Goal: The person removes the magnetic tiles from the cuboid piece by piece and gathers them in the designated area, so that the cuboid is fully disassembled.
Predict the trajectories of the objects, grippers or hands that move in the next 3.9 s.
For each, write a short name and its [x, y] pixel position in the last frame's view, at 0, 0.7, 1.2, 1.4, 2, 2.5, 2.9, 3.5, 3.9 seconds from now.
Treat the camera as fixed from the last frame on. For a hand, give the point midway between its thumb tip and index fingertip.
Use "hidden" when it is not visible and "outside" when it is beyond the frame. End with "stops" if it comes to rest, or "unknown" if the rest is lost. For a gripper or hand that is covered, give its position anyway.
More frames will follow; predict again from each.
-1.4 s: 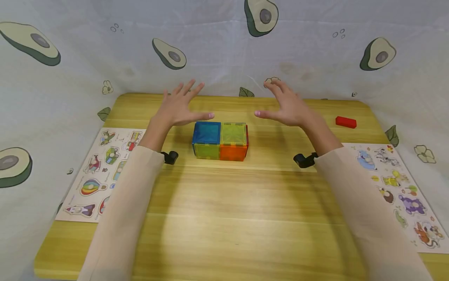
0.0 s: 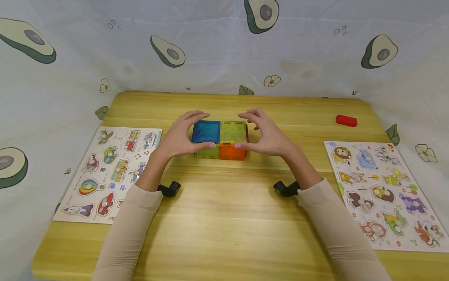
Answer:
yellow square magnetic tile: [233, 132] [233, 132] [233, 132] [233, 132] [233, 132] [234, 134] [236, 129] [256, 110] [251, 106]
left hand: [219, 129] [219, 132] [218, 132] [218, 132] [218, 132] [217, 133] [217, 133] [215, 136] [214, 140]
right hand: [245, 130] [239, 133] [238, 133] [237, 133] [236, 134] [237, 135] [241, 130] [260, 108] [256, 106]

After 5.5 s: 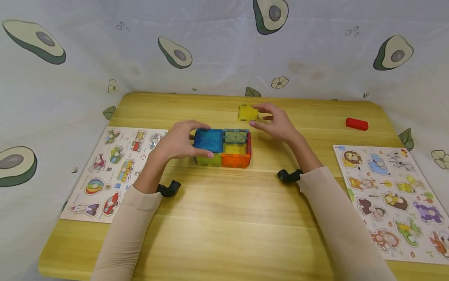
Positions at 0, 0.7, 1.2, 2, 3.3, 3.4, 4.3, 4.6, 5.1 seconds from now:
red square magnetic tile: [250, 148] [250, 148] [250, 148] [249, 148] [253, 148] [253, 147] [265, 145] [269, 135] [278, 121]
right hand: [260, 114] [263, 132] [261, 143] [258, 148] [261, 151] [262, 150] [275, 133] [282, 123] [292, 109]

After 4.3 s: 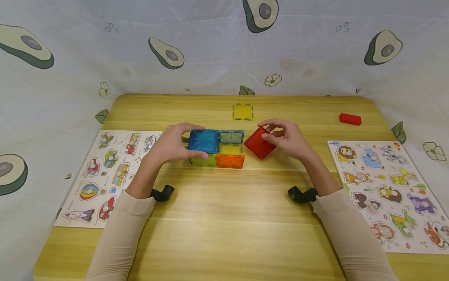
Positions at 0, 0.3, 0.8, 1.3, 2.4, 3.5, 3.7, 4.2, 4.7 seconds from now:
red square magnetic tile: [260, 143] [264, 133] [272, 119] [274, 113] stops
right hand: [270, 131] [276, 121] [286, 106] [288, 102] [286, 107] [263, 119] [257, 127] [251, 136] [244, 141]

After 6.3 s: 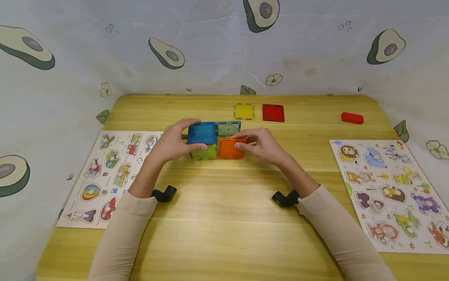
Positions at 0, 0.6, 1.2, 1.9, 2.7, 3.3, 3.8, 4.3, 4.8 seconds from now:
orange square magnetic tile: [232, 148] [241, 141] [261, 126] [300, 111] [306, 114] stops
left hand: [211, 133] [211, 133] [212, 133] [211, 133] [212, 133] [211, 134] [212, 138] [212, 145] [212, 138]
right hand: [242, 143] [250, 132] [273, 120] [312, 103] [323, 110] [319, 106] [287, 113] [260, 123] [251, 126]

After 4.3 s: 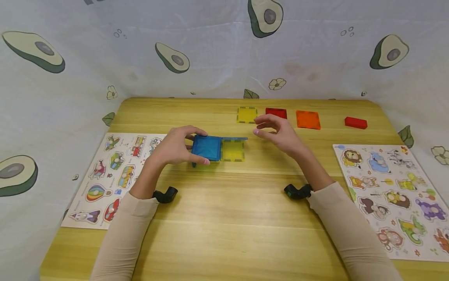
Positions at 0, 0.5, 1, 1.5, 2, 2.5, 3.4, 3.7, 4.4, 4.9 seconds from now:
light blue translucent magnetic tile: [234, 139] [234, 139] [234, 135] [234, 135] [232, 138] [230, 140] [253, 129] [253, 131] [245, 137] [245, 136]
right hand: [263, 126] [254, 129] [247, 129] [243, 131] [241, 135] [240, 137] [264, 121] [263, 124] [254, 137] [255, 134]

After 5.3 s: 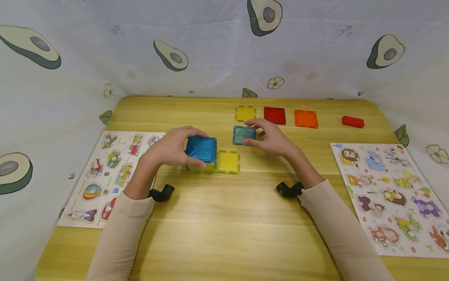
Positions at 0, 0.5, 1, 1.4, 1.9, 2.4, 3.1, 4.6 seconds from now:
yellow square magnetic tile: [228, 162] [228, 162] [228, 162] [229, 160] [230, 161] [232, 163] [246, 152] [279, 137]
blue-topped magnetic tile cube: [201, 154] [201, 153] [201, 153] [201, 153] [201, 154] [201, 154] [203, 154] [211, 154]
left hand: [215, 152] [214, 151] [214, 151] [214, 151] [215, 151] [215, 151] [217, 151] [225, 151]
right hand: [253, 133] [242, 150] [236, 156] [233, 159] [230, 162] [232, 165] [246, 150] [282, 137]

